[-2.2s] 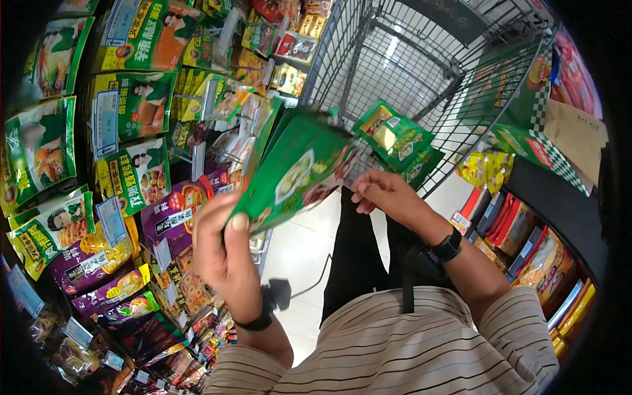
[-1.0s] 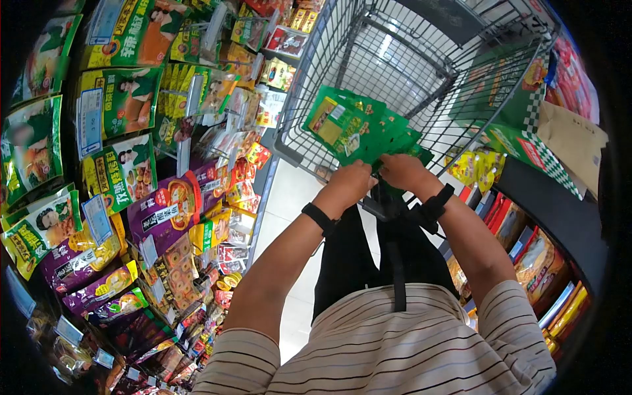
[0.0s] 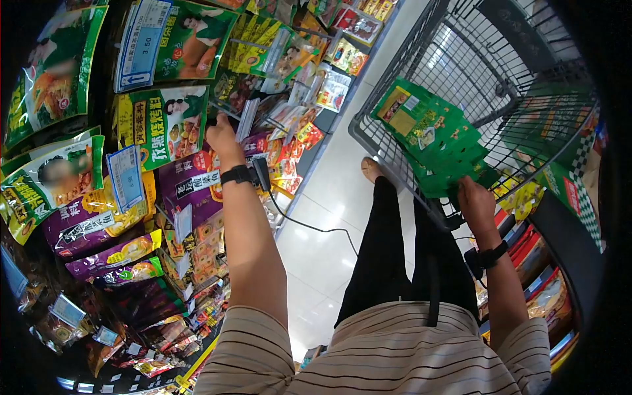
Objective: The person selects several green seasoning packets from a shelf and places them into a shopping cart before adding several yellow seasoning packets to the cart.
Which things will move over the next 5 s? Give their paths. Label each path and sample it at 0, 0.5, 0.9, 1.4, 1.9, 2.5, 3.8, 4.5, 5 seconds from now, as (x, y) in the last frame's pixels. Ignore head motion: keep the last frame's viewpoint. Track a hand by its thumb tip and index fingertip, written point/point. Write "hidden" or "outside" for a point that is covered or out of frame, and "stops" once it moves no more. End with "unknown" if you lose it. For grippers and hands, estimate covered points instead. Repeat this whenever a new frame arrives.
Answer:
bunch of green seasoning packets: hidden (231, 95) (236, 98) (256, 104) (265, 105) (257, 105) (289, 147) (401, 99) (415, 116)
gray wire shopping cart: (469, 99) (473, 92) (473, 92) (473, 92) (473, 92) (473, 92) (473, 92) (473, 92) (475, 87)
left hand: (224, 113)/(225, 126) (209, 112)/(207, 110) (218, 118)/(217, 115) (227, 125)/(229, 124) (231, 127)/(227, 126) (235, 128)/(229, 121) (269, 181)/(266, 175) (405, 117)/(403, 110) (426, 144)/(421, 137)
right hand: (463, 189)/(464, 184) (463, 188)/(466, 185) (462, 188)/(466, 185) (463, 187)/(466, 185) (462, 187)/(465, 185) (462, 186)/(466, 186) (461, 190)/(466, 187) (474, 185)/(476, 181) (496, 168)/(500, 166)

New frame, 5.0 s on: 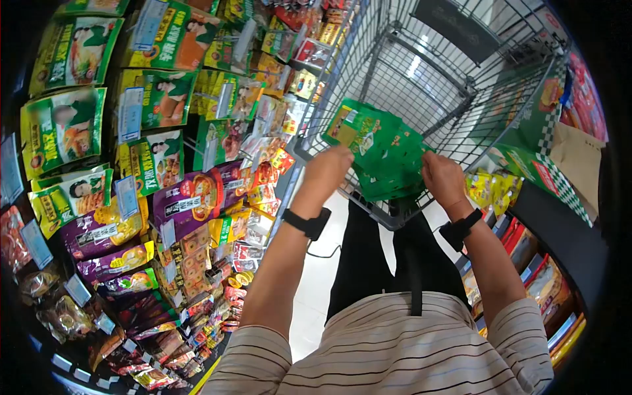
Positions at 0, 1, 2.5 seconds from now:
gray wire shopping cart: (420, 94) (403, 117) (402, 98)
left hand: (347, 155)/(346, 151) (197, 119)/(199, 112) (202, 114)/(199, 114)
right hand: (426, 165)/(430, 162) (427, 165)/(431, 161) (351, 178)/(352, 177)

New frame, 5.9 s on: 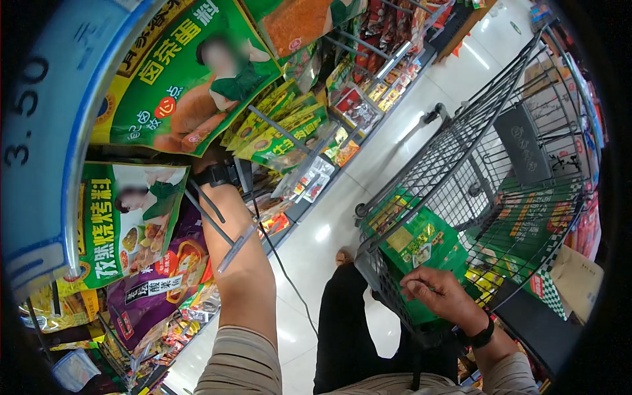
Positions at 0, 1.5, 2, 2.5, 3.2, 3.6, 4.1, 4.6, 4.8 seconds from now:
large bunch of yellow-green seasoning packets: (283, 136) (283, 136) (300, 147) (300, 150) (304, 162) (312, 169) (327, 185) (332, 182) (337, 183)
right hand: (412, 284)/(405, 286) (356, 148)/(346, 97) (313, 131)/(304, 76) (295, 126)/(288, 91) (305, 127)/(303, 121) (323, 132)/(314, 125) (332, 142)/(320, 136) (337, 154)/(327, 119) (344, 153)/(335, 101)

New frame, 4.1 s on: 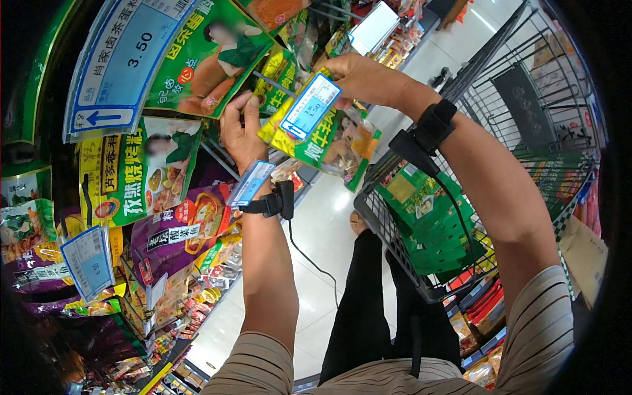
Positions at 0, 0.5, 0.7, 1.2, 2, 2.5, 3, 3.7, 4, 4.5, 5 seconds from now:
large bunch of yellow-green seasoning packets: (324, 132) (331, 130) (335, 129) (346, 130) (341, 125) (352, 117) (356, 115) (356, 112) (361, 111) (367, 109) (360, 113)
small bunch of yellow-green seasoning packets: (276, 75) (276, 75) (276, 75) (276, 75) (276, 75) (276, 75) (277, 68) (275, 76) (278, 77) (272, 89) (272, 89)
left hand: (253, 100)/(251, 97) (272, 111)/(271, 106) (273, 117)/(274, 110) (297, 135)/(295, 128) (287, 122)/(285, 112) (239, 79)/(227, 75) (236, 79)/(225, 73) (255, 92)/(249, 90) (264, 96)/(252, 90) (217, 117)/(215, 107) (223, 88)/(226, 79)
right hand: (320, 92)/(311, 89) (326, 102)/(318, 76) (331, 100)/(323, 60) (341, 104)/(316, 62) (338, 103)/(335, 97) (353, 94)/(347, 82) (357, 93)/(350, 77) (360, 90)/(355, 78) (367, 84)/(362, 75) (373, 85)/(368, 75) (370, 88)/(366, 78)

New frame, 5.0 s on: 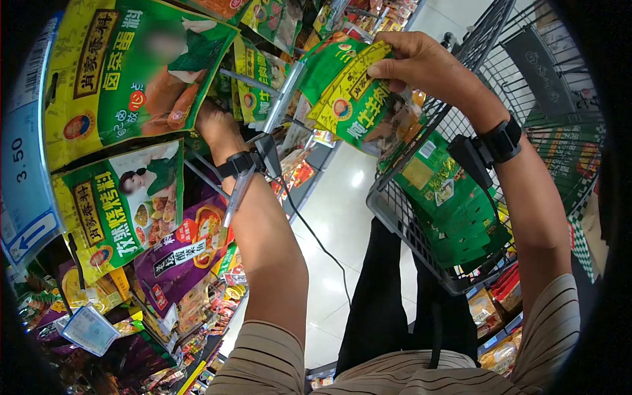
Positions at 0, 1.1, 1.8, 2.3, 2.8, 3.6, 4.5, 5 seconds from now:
large bunch of yellow-green seasoning packets: (360, 101) (366, 94) (364, 89) (376, 76) (388, 67) (388, 61) (421, 71) (484, 105)
small bunch of yellow-green seasoning packets: (257, 84) (258, 86) (257, 83) (270, 77) (295, 84) (311, 94) (345, 135) (342, 154)
left hand: (204, 91)/(206, 80) (221, 96)/(209, 89) (232, 114)/(225, 107) (246, 95)/(236, 94) (267, 115)/(262, 106) (275, 122)/(274, 113) (317, 160)/(319, 152) (363, 226)/(364, 212)
right hand: (369, 67)/(362, 55) (375, 67)/(365, 55) (381, 61)/(372, 47) (408, 39)/(400, 32) (445, 36)/(433, 21) (436, 23)/(425, 12) (518, 26)/(509, 22) (584, 127)/(578, 120)

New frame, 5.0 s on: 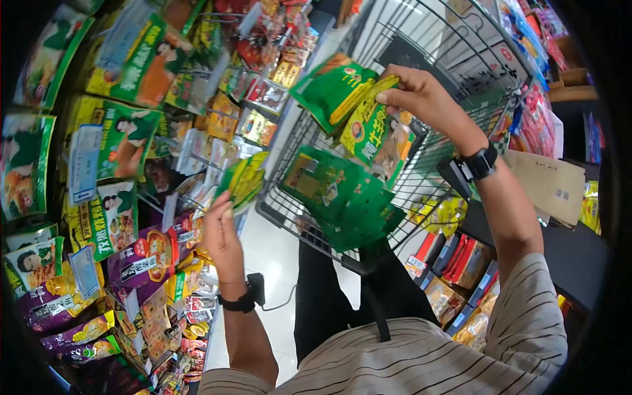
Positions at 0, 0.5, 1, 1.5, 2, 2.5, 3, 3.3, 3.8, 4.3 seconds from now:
large bunch of yellow-green seasoning packets: (360, 117) (387, 132) (388, 134) (384, 130) (400, 139) (390, 134) (390, 134) hidden hidden hidden
small bunch of yellow-green seasoning packets: (243, 182) (304, 174) (348, 127) (364, 98) (381, 120) (366, 132) (366, 132) hidden hidden hidden
left hand: (229, 211)/(229, 203) (314, 159)/(315, 149) (365, 94)/(362, 93) (391, 106)/(386, 98) (410, 122)/(401, 117) (230, 191)/(232, 185) (151, 201)/(151, 200) (138, 191)/(140, 184) (142, 199)/(139, 193) (148, 207)/(151, 203)
right hand: (379, 95)/(378, 93) (420, 112)/(415, 107) (410, 113)/(401, 107) (421, 118)/(413, 116) (434, 133)/(432, 127) (428, 115)/(428, 115) (285, 128)/(280, 133) (222, 126)/(212, 119) (177, 123)/(173, 101) (169, 125)/(168, 118)

